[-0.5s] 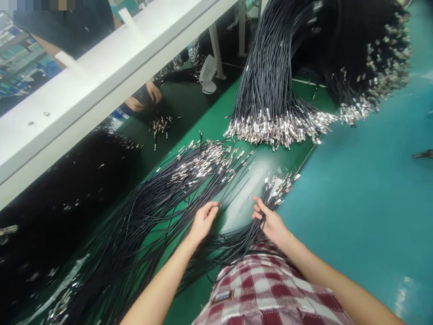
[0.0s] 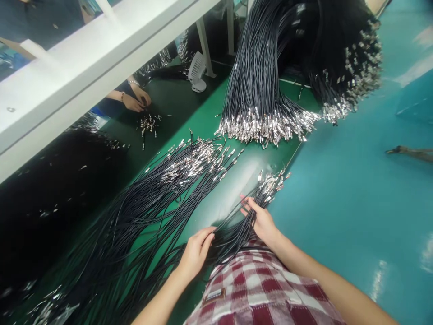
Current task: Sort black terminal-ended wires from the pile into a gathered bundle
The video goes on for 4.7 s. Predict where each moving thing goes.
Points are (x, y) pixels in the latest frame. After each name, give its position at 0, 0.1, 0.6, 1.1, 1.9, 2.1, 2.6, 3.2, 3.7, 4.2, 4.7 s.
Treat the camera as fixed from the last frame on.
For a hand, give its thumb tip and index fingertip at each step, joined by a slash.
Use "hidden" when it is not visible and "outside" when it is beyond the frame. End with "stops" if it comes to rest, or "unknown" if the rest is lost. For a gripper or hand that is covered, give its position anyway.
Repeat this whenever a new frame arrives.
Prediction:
gathered bundle of black wires: (244, 229) (244, 230) (241, 233) (240, 231) (237, 233) (237, 236) (242, 248) (254, 263) (249, 245) (246, 236) (246, 228)
black terminal-ended wire: hidden hidden hidden (203, 195) (209, 232) (208, 238) hidden hidden hidden hidden hidden
black terminal-ended wire: hidden hidden hidden hidden hidden hidden (206, 211) (206, 211) (221, 190) (246, 213) hidden
left hand: (214, 235)/(219, 231) (211, 241)/(217, 235) (206, 208)/(207, 204) (202, 200)/(201, 199) (203, 241)/(201, 245) (199, 251)/(199, 253) (210, 265)/(215, 266) (225, 225)/(227, 228) (221, 194)/(222, 194) (232, 210)/(228, 212) (208, 191)/(211, 188)
right hand: (248, 198)/(248, 199) (249, 198)/(248, 199) (251, 195)/(253, 206) (246, 195)/(247, 200) (236, 201)/(241, 203) (237, 201)/(242, 203) (255, 218)/(255, 221) (274, 229)/(275, 248) (261, 211)/(259, 222) (249, 208)/(250, 211) (249, 201)/(249, 207)

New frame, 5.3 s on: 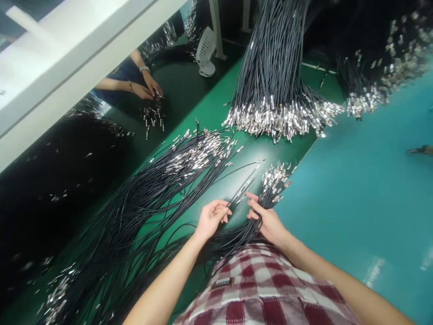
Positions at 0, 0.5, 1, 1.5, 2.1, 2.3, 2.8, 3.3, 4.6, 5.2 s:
gathered bundle of black wires: (248, 229) (248, 238) (247, 236) (246, 235) (244, 240) (245, 234) (250, 229) (250, 234) (251, 235) (247, 234)
few black terminal-ended wires: (230, 204) (238, 213) (241, 212) hidden hidden hidden hidden hidden hidden hidden
black terminal-ended wire: (223, 177) (223, 177) (223, 177) (223, 177) (223, 177) (225, 180) (224, 188) hidden hidden hidden
left hand: (229, 206)/(228, 205) (238, 219)/(236, 218) (223, 204)/(224, 201) (218, 216)/(220, 221) (221, 194)/(220, 196) (225, 189)/(226, 189) (220, 189)/(222, 191) (235, 230)/(239, 225) (242, 236)/(241, 242) (214, 193)/(216, 193)
right hand: (251, 201)/(248, 196) (244, 212)/(248, 206) (247, 209)/(253, 207) (248, 206)/(248, 198) (249, 205)/(248, 209) (249, 202)/(249, 208) (254, 198)/(252, 202) (253, 202)/(249, 197) (253, 203)/(250, 205) (253, 202)/(249, 203)

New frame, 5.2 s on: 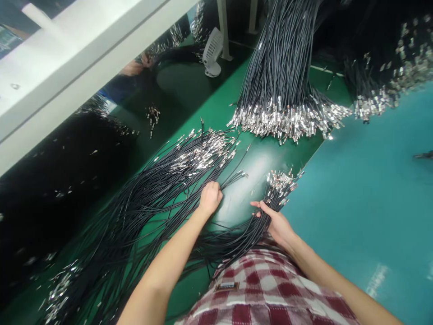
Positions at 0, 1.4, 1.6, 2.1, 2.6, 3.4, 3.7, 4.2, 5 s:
few black terminal-ended wires: (222, 186) (259, 222) hidden hidden hidden hidden hidden hidden hidden
few black terminal-ended wires: hidden hidden hidden hidden (212, 182) (217, 190) (221, 189) (251, 220) hidden
left hand: (218, 193)/(221, 193) (263, 225)/(256, 224) (262, 223)/(253, 222) (220, 192)/(221, 191) (214, 192)/(214, 191) (211, 197)/(214, 193) (221, 193)/(219, 192) (254, 224)/(250, 226) (249, 220)/(249, 225)
right hand: (259, 202)/(254, 204) (265, 213)/(260, 206) (261, 213)/(259, 207) (262, 205)/(262, 212) (257, 201)/(259, 209) (260, 205)/(262, 214) (261, 205)/(262, 212) (261, 207)/(259, 206) (262, 203)/(261, 206)

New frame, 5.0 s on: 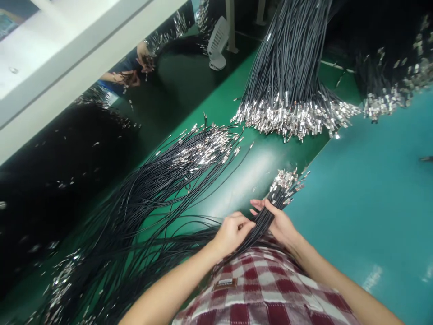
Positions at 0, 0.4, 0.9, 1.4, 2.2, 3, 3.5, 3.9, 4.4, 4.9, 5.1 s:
few black terminal-ended wires: hidden (217, 174) (220, 189) (231, 220) hidden hidden hidden hidden hidden hidden hidden
few black terminal-ended wires: hidden hidden hidden hidden (218, 188) (235, 213) hidden hidden hidden hidden hidden
black terminal-ended wire: hidden hidden hidden hidden hidden hidden hidden (215, 180) (234, 217) hidden hidden
left hand: (250, 216)/(250, 222) (214, 180)/(216, 180) (216, 195)/(218, 194) (232, 225)/(234, 224) (215, 191)/(216, 190) (231, 217)/(234, 219) (234, 196)/(231, 202) (214, 186)/(214, 188) (230, 221)/(230, 223) (226, 198)/(227, 200) (201, 186)/(202, 184)

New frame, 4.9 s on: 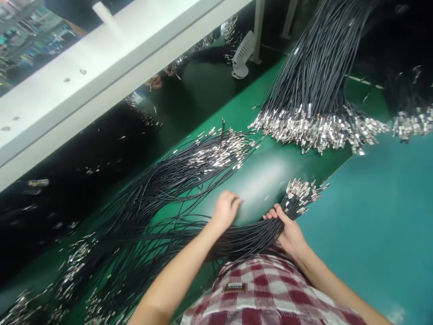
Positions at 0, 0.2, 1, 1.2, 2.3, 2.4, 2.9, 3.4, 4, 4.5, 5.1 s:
gathered bundle of black wires: (264, 235) (262, 232) (268, 233) (267, 235) (273, 235) (272, 237) (268, 239) (267, 245) (263, 241) (257, 238) (262, 236)
few black terminal-ended wires: hidden (216, 182) (255, 214) (251, 223) (284, 179) (277, 180) (257, 207) (267, 222) (258, 225) hidden hidden
left hand: (239, 202)/(240, 203) (214, 187)/(215, 185) (253, 219)/(250, 219) (248, 230)/(245, 231) (296, 180)/(292, 181) (288, 178)/(285, 179) (262, 212)/(259, 218) (271, 226)/(268, 232) (260, 233)/(257, 232) (221, 237)/(218, 233) (252, 232)/(251, 222)
right hand: (277, 207)/(276, 207) (276, 204)/(275, 205) (277, 205)/(273, 198) (279, 207)/(276, 202) (269, 217)/(266, 207) (272, 216)/(269, 203) (274, 213)/(271, 203) (274, 218)/(272, 206) (273, 216)/(273, 213) (276, 210)/(278, 207) (267, 209)/(268, 209)

